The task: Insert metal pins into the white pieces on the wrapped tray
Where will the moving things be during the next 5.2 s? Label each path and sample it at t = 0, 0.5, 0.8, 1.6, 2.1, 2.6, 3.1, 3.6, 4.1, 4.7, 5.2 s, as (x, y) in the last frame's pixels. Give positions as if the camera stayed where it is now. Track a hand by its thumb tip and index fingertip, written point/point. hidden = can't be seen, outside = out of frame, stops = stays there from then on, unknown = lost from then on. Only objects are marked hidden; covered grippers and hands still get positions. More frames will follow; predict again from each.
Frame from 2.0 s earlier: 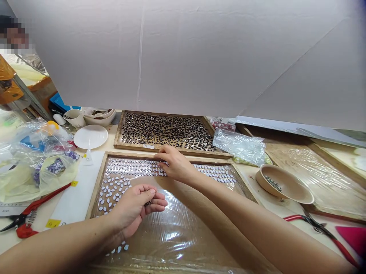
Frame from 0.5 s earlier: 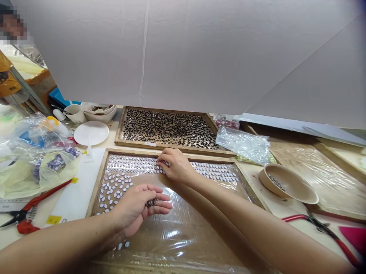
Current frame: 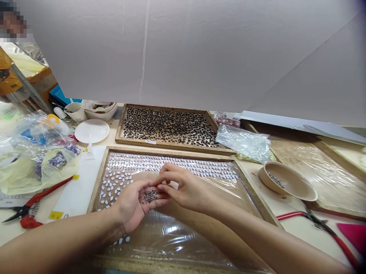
handful of small metal pins: (150, 196) (151, 196) (153, 198) (152, 201) (151, 202) (150, 199) (150, 199) (151, 199) (154, 206) (154, 206) (156, 221)
left hand: (154, 182)/(164, 182) (159, 185)/(167, 182) (162, 187)/(170, 183) (161, 190)/(164, 190) (161, 189)/(166, 191) (157, 184)/(165, 187) (157, 185)/(164, 185) (159, 187)/(169, 188) (165, 196)/(169, 196) (165, 198)/(169, 198) (171, 218)/(182, 220)
right hand: (161, 183)/(156, 186) (159, 186)/(154, 188) (160, 186)/(157, 189) (161, 162)/(161, 166) (161, 162)/(162, 167) (164, 167)/(159, 168) (159, 186)/(155, 189) (166, 180)/(163, 183) (162, 167)/(160, 169) (163, 171)/(157, 170) (165, 201)/(158, 206)

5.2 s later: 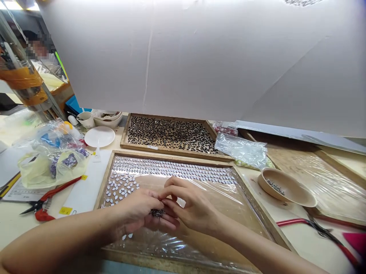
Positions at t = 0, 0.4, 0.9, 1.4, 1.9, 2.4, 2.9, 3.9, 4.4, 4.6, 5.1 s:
handful of small metal pins: (157, 213) (150, 194) (149, 165) (152, 173) (153, 175) (154, 174) (154, 174) (153, 177) stops
left hand: (171, 211)/(180, 212) (164, 193)/(167, 189) (156, 161)/(161, 158) (158, 167)/(163, 167) (159, 167)/(165, 169) (154, 163)/(161, 163) (157, 166)/(163, 165) (163, 174)/(165, 170) stops
right hand: (165, 197)/(159, 201) (176, 172)/(175, 175) (168, 158)/(165, 161) (165, 159)/(163, 163) (164, 159)/(162, 162) (160, 169)/(156, 169) (160, 170)/(156, 171) (170, 161)/(167, 163) (166, 162)/(165, 166) (166, 163)/(165, 167) (167, 162)/(163, 165)

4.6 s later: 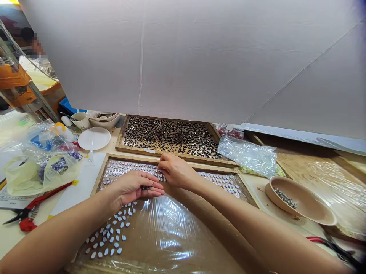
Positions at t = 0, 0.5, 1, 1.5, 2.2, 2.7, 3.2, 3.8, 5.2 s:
handful of small metal pins: (146, 188) (146, 186) (146, 186) (146, 187) (145, 190) (145, 188) (143, 181) (139, 177) (145, 187)
left hand: (156, 185)/(160, 181) (155, 183)/(159, 180) (155, 182)/(160, 179) (156, 184)/(160, 181) (156, 188)/(160, 185) (157, 185)/(161, 182) (152, 174)/(156, 175) (144, 164)/(151, 168) (147, 168)/(155, 176)
right hand: (162, 168)/(161, 173) (163, 169)/(158, 171) (156, 179)/(156, 182) (166, 170)/(164, 173) (160, 172)/(161, 176) (159, 179)/(156, 180) (165, 176)/(163, 178) (160, 176)/(162, 180) (156, 178)/(152, 180)

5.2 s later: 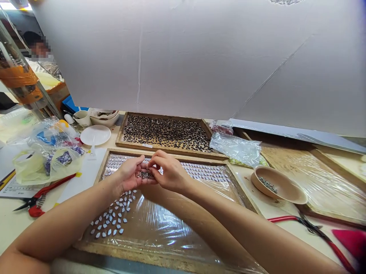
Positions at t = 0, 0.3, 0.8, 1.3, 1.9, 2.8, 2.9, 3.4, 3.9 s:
handful of small metal pins: (144, 175) (142, 172) (138, 166) (141, 169) (140, 168) (141, 171) (141, 171) (143, 173) (142, 170)
left hand: (146, 159)/(153, 164) (150, 169)/(155, 166) (147, 162)/(150, 158) (148, 163)/(152, 160) (150, 164)/(152, 160) (151, 167)/(153, 162) (151, 166)/(154, 162) (154, 170)/(159, 164) (151, 167)/(153, 163)
right hand: (154, 167)/(150, 169) (174, 164)/(172, 167) (178, 166)/(175, 168) (180, 166)/(175, 167) (162, 157)/(160, 161) (162, 156)/(158, 159) (161, 156)/(156, 157) (154, 164)/(152, 167) (164, 156)/(162, 160)

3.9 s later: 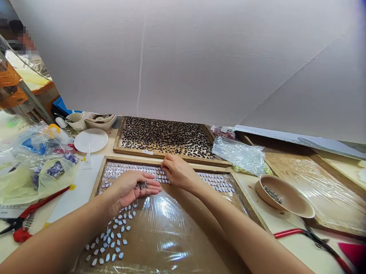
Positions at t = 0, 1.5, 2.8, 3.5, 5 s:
right hand: (165, 166)/(163, 170) (153, 180)/(148, 181) (166, 168)/(163, 172) (164, 169)/(162, 173) (158, 176)/(157, 179)

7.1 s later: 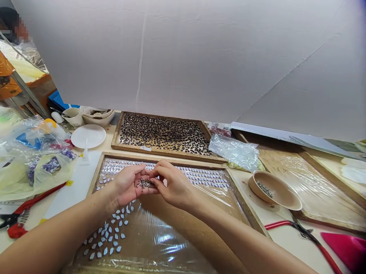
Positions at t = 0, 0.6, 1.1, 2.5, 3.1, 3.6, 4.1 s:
handful of small metal pins: (144, 183) (142, 186) (140, 178) (139, 178) (144, 193) (143, 185) (142, 179)
left hand: (147, 168)/(154, 173) (156, 178)/(156, 179) (150, 169)/(153, 171) (150, 172)/(151, 169) (165, 190)/(166, 188) (153, 178)/(152, 172) (149, 169)/(152, 170)
right hand: (154, 179)/(152, 181) (158, 174)/(157, 177) (169, 168)/(169, 171) (162, 175)/(159, 176) (162, 184)/(161, 189) (221, 185)/(221, 190) (252, 196)/(247, 198)

